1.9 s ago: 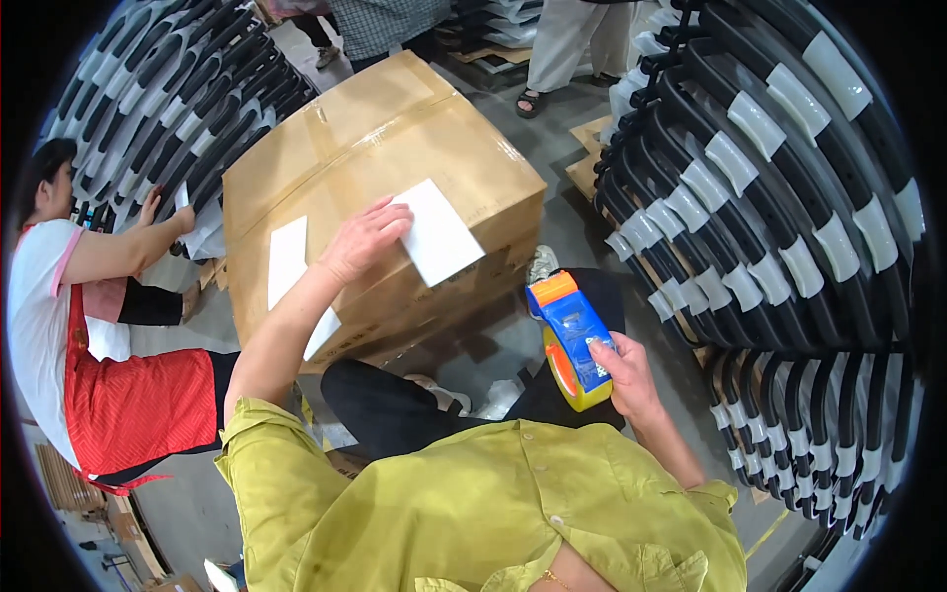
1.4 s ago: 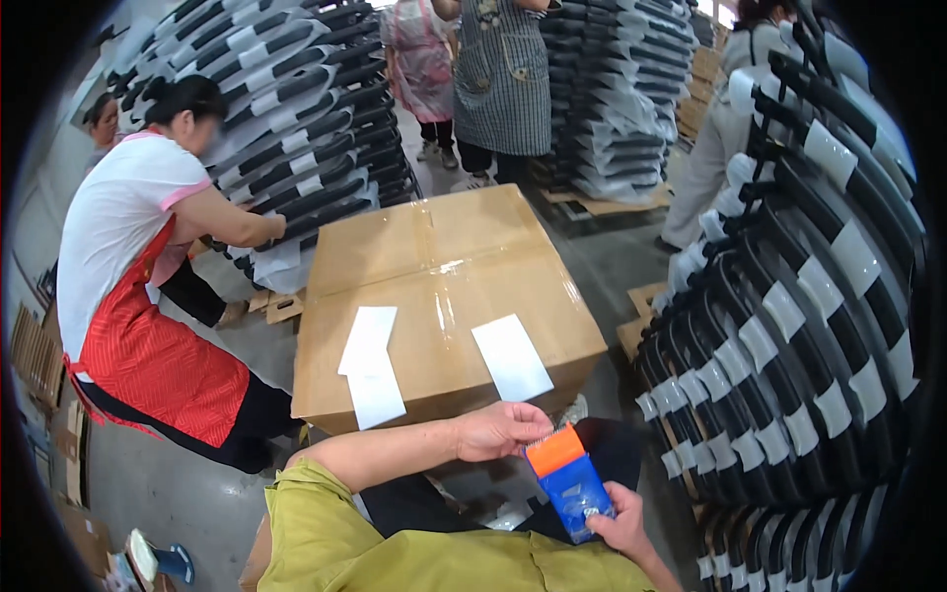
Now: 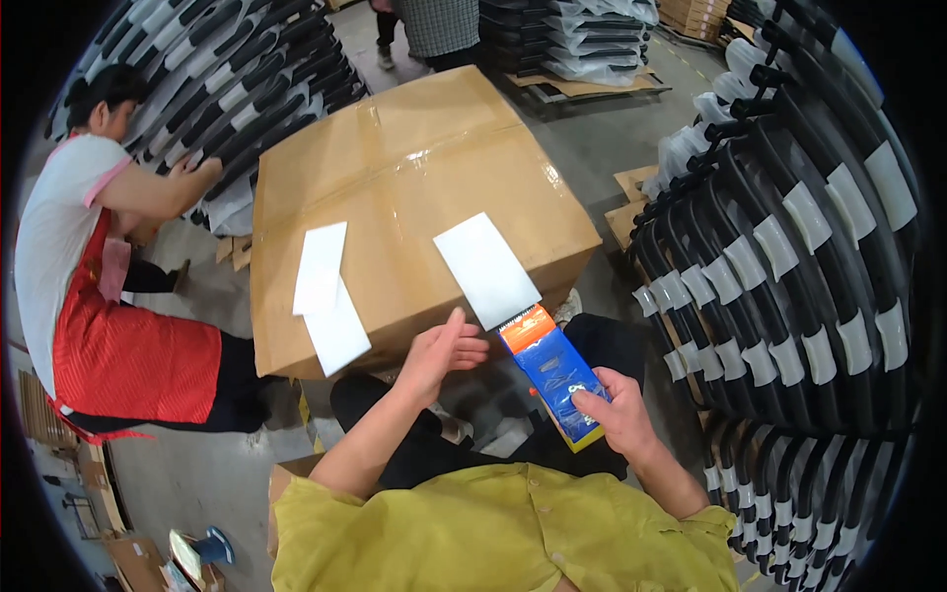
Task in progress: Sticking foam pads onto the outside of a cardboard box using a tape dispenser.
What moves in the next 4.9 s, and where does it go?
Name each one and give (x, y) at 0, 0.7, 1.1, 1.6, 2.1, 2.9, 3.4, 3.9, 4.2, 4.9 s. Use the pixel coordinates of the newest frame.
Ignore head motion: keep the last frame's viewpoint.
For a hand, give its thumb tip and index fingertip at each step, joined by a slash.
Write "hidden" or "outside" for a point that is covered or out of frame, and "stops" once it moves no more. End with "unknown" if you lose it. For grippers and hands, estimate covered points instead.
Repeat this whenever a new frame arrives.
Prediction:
blue and orange tape dispenser: (555, 376) (565, 415) (572, 397) (562, 390) (564, 410) (590, 422) (553, 412) (542, 372) (545, 404) (526, 369)
white foam pad: (487, 269) (612, 393) (341, 182) (301, 200) (297, 206) (297, 206) hidden hidden hidden hidden
white foam pad: (320, 268) (320, 268) (320, 268) (320, 268) (325, 268) (494, 258) (494, 258) (494, 258) (494, 287) (549, 565)
left hand: (457, 313)/(477, 334) (536, 355)/(544, 349) (299, 222)/(303, 195) (297, 225)/(287, 208) (328, 303)/(333, 267) (560, 360)/(565, 366) (494, 242)/(489, 244) (442, 263)/(450, 280) (503, 305)/(516, 314) (535, 451)/(541, 441)
right hand: (575, 396)/(571, 390) (599, 400)/(588, 391) (597, 380)/(583, 385) (586, 380)/(574, 388) (585, 404)/(573, 406) (611, 473)/(614, 441) (571, 450)/(567, 431) (564, 386)/(551, 381) (564, 427)/(561, 416) (565, 384)/(551, 392)

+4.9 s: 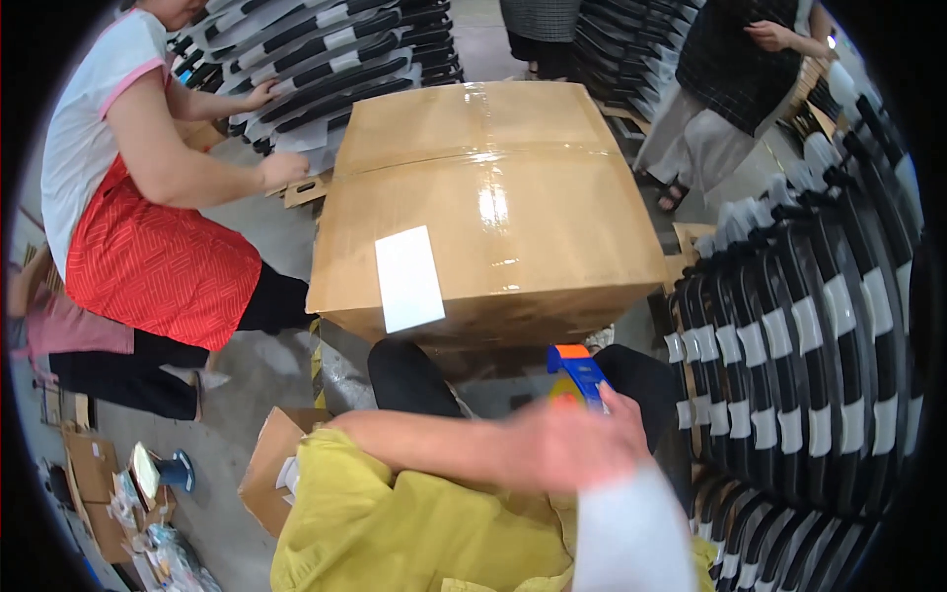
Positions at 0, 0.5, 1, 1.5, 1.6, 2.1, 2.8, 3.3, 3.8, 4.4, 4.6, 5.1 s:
blue and orange tape dispenser: (577, 374) (590, 410) (596, 416) (617, 421) (613, 429) (591, 426) (572, 354) (569, 387) (586, 430) (579, 407) (582, 405) (573, 398)
white foam pad: (633, 533) (398, 158) (390, 112) (390, 112) (390, 112) hidden hidden hidden hidden hidden hidden hidden
white foam pad: (408, 278) (408, 278) (422, 271) (520, 256) (520, 256) (520, 256) (520, 250) (532, 274) (647, 424) (385, 118) (404, 134) (425, 155)
left hand: (598, 443)/(609, 433) (379, 170)/(369, 170) (418, 320)/(429, 275) (591, 329)/(591, 323) (602, 355)/(605, 364) (577, 358)/(579, 365) (498, 212)/(494, 208) (529, 286)/(542, 307) (580, 400)/(593, 394) (349, 144)/(357, 121) (390, 144)/(385, 141) (400, 160)/(386, 151)
right hand: (609, 397)/(592, 402) (610, 404)/(599, 409) (616, 413)/(602, 414) (625, 466)/(630, 441) (619, 480)/(627, 451) (601, 481)/(612, 449) (598, 368)/(586, 366) (594, 404)/(585, 400) (617, 405)/(602, 396) (604, 399)/(593, 407) (606, 403)/(598, 410) (592, 398)/(583, 406)

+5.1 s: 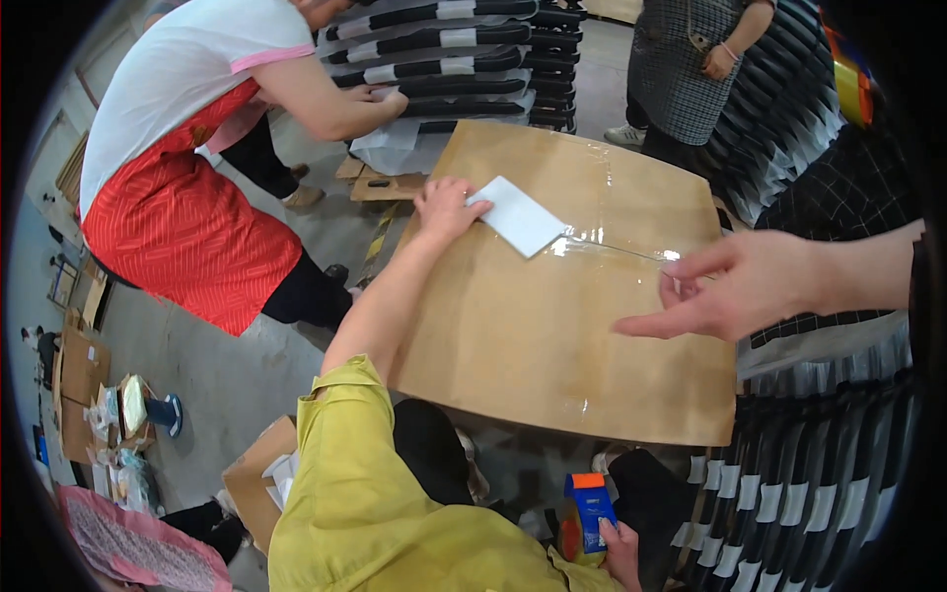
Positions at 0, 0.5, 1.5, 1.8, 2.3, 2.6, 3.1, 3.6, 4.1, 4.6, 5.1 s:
blue and orange tape dispenser: (589, 515) (567, 519) (569, 463) (474, 303) (515, 482) (514, 448) (512, 444) (532, 438) (506, 441) (513, 443) (494, 458)
white foam pad: (516, 216) (453, 235) (429, 241) (429, 241) (429, 241) (429, 241) hidden hidden hidden hidden hidden
bunch of white foam pads: hidden hidden hidden hidden hidden hidden hidden hidden (348, 498) (374, 479) (349, 471)
open cardboard box of foam pads: (266, 481) (266, 481) (266, 481) (266, 481) (266, 481) (266, 481) (266, 481) (266, 481) (266, 481) (301, 477) (328, 518)
left hand: (485, 210)/(470, 193) (413, 248)/(413, 230) (397, 231)/(397, 231) (414, 232)/(416, 229) (301, 463)/(287, 464) (321, 517)/(298, 530) (331, 494)/(325, 506) (323, 515)/(322, 526) (348, 492)/(311, 492) (377, 480)/(344, 469) (365, 490)/(348, 481)
right hand: (607, 520)/(595, 525) (585, 520)/(576, 521) (592, 508)/(590, 477) (493, 353)/(503, 320) (535, 523)/(535, 491) (521, 478)/(535, 448) (518, 469)/(532, 448) (540, 462)/(549, 440) (504, 462)/(523, 447) (517, 469)/(529, 458) (500, 480)/(513, 468)

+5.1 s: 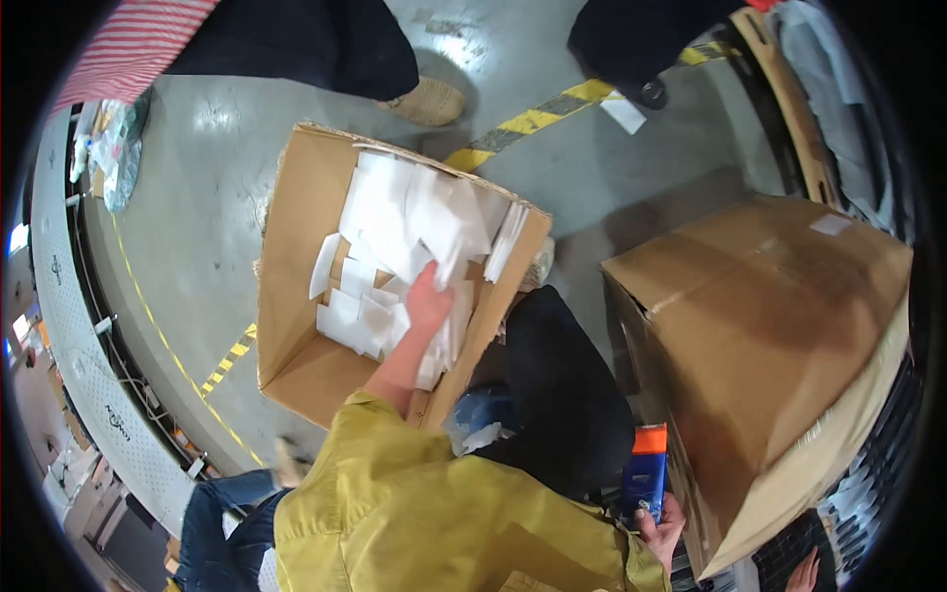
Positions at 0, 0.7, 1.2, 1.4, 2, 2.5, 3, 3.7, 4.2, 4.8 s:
blue and orange tape dispenser: (644, 474) (619, 523) (609, 551) (615, 557) (619, 533) (611, 525) (610, 523) (590, 515) stops
bunch of white foam pads: (441, 244) outside (814, 457) (811, 462) (804, 525) stops
bunch of white foam pads: hidden hidden hidden hidden hidden (398, 336) (428, 351) (435, 355) (426, 351) (450, 375)
left hand: (445, 288)/(432, 260) outside/(807, 536) (831, 442)/(849, 420) (831, 446)/(855, 411) (526, 466)/(531, 450) (396, 358)/(369, 327) (421, 348)/(400, 306) (420, 352)/(407, 341) (425, 366)/(418, 343) (464, 379)/(457, 355)
right hand: (637, 510)/(646, 500) (601, 541)/(610, 528) (587, 565)/(590, 553) (595, 572)/(599, 561) (612, 547)/(611, 538) (612, 540)/(611, 536) (605, 537)/(615, 530) (581, 541)/(591, 532) stops

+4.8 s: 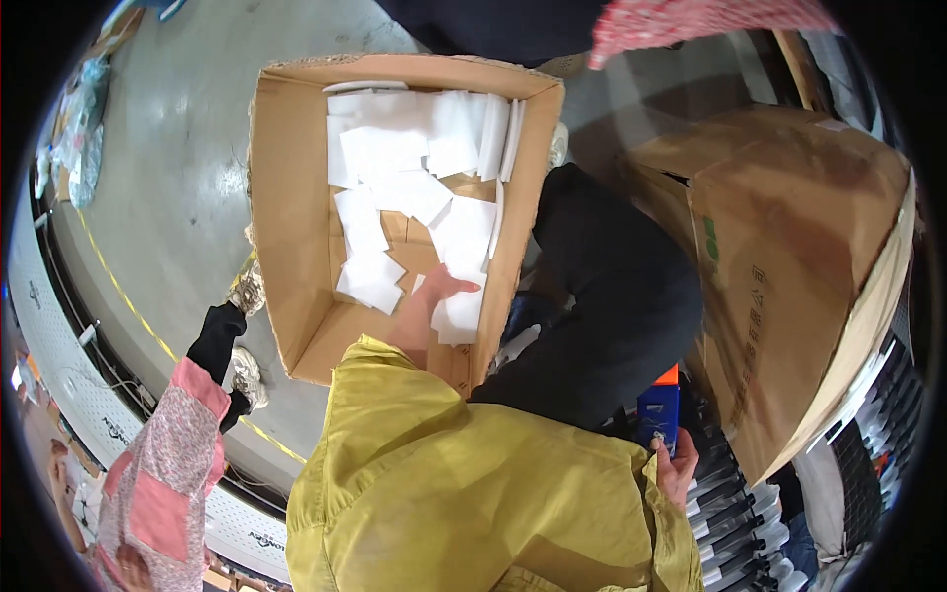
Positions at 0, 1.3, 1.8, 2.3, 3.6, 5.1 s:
blue and orange tape dispenser: (658, 411) (676, 463) (695, 454) (694, 492) (723, 497) (668, 441)
bunch of white foam pads: (459, 289) (856, 231) (887, 308) stops
white foam pad: hidden hidden (869, 255) (831, 378) (810, 391) hidden
left hand: (477, 288)/(463, 266) (879, 268)/(885, 194) (854, 313)/(889, 290) (798, 427)/(811, 425) (837, 386)/(834, 373) unknown
right hand: (656, 438)/(660, 431) (662, 480)/(662, 469) (681, 471)/(680, 460) (667, 515)/(677, 501) (699, 524)/(706, 506) (676, 453)/(669, 443)

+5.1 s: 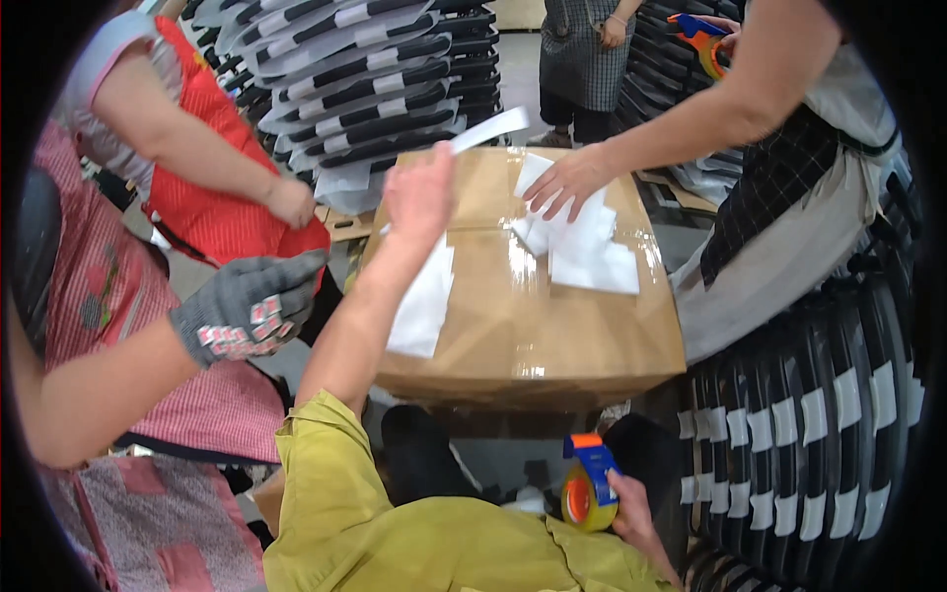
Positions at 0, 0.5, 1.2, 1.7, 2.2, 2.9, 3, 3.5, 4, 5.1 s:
blue and orange tape dispenser: (590, 481) (594, 464) (602, 471) (596, 503) (565, 492) (568, 448) (571, 451) (578, 486) (591, 486) (581, 485)
white foam pad: (485, 132) (431, 180) (427, 107) hidden hidden hidden hidden hidden hidden hidden
white foam pad: hidden (408, 225) (516, 308) (537, 346) (537, 346) (537, 346) (537, 346) (541, 337) (638, 398) (442, 200)
left hand: (443, 166)/(442, 156) (421, 195)/(402, 196) (518, 322)/(493, 278) (588, 462)/(593, 459) (562, 430)/(555, 447) (519, 294)/(509, 265) (490, 335)/(483, 323) (553, 377)/(555, 375) (552, 370)/(570, 350) (382, 278)/(372, 257)
right hand: (612, 474)/(602, 478) (614, 464)/(604, 470) (620, 497)/(612, 487) (603, 552)/(613, 521) (577, 539)/(583, 512) (584, 464)/(575, 460) (587, 471)/(578, 467) (586, 521)/(587, 504) (617, 476)/(600, 486) (603, 481)/(591, 485)

